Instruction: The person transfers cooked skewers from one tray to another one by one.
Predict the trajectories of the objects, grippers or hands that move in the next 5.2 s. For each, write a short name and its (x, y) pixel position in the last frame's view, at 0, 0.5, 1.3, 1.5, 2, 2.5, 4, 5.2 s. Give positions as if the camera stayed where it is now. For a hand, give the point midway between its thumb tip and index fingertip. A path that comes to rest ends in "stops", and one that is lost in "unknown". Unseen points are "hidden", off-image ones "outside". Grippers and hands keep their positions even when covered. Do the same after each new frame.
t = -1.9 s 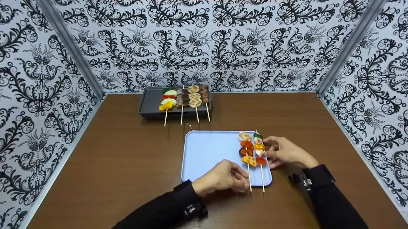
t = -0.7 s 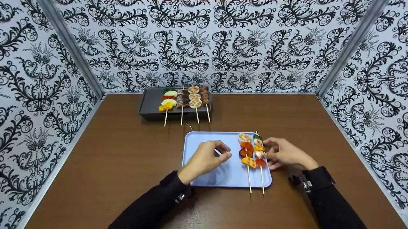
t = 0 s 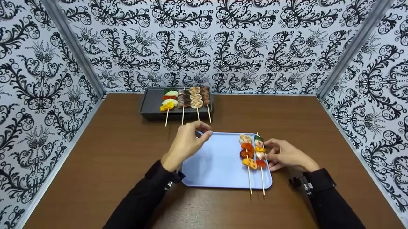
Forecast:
left hand: (213, 133) (203, 125) (185, 114) (180, 112) (171, 112) (166, 114) (170, 119) (169, 117)

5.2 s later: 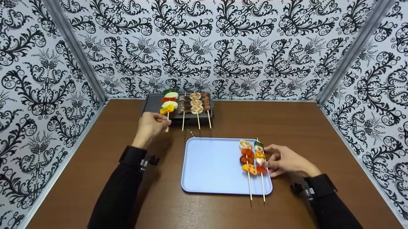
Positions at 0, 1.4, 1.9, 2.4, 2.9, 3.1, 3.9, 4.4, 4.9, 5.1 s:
skewer with peppers and onion: (170, 105) (185, 109) (191, 113) (198, 119) (205, 124) (208, 127) (217, 138) (220, 145) (224, 154) (225, 156)
left hand: (170, 123) (182, 132) (187, 136) (194, 142) (200, 147) (202, 150) (211, 162) (214, 169) (219, 176) (221, 178)

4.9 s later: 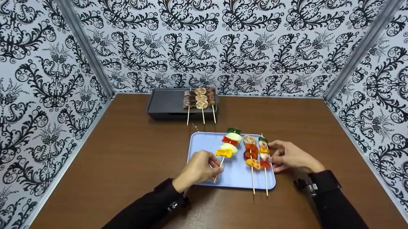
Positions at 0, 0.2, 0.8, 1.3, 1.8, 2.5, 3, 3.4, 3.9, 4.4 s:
skewer with peppers and onion: (228, 148) (229, 150) (233, 153) (236, 156) stops
left hand: (222, 170) (225, 172) (233, 177) (238, 181) (237, 182) (236, 181) (233, 173) (227, 162) (217, 147) (206, 133)

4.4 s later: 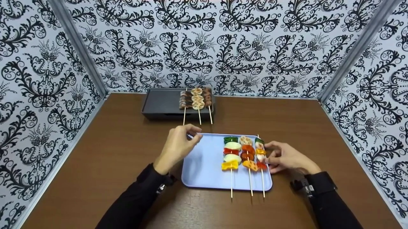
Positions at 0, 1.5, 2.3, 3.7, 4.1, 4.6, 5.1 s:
left hand: (203, 134) (188, 119) (188, 116) (186, 118) stops

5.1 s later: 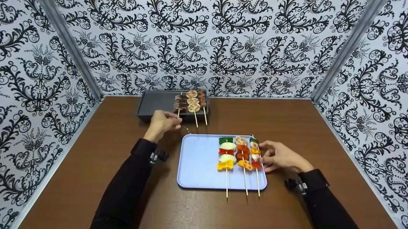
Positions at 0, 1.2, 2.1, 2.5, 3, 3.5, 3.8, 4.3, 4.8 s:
skewer with dark meat slices: (180, 104) (178, 103) (178, 105) (179, 106) (179, 110) (183, 113) (185, 117) (188, 120) (190, 124)
left hand: (181, 121) (180, 121) (179, 126) (180, 128) (179, 134) (182, 138) (184, 141) (187, 146) (188, 150)

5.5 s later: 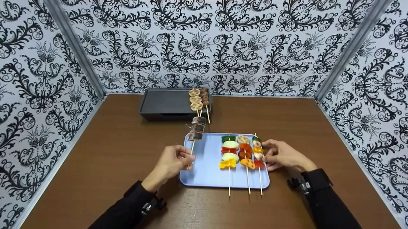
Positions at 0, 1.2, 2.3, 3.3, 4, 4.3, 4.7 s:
skewer with dark meat slices: (197, 131) (204, 144) (211, 150) (215, 151) stops
left hand: (195, 159) (202, 172) (210, 176) (215, 179) (213, 170) (212, 162) (206, 147)

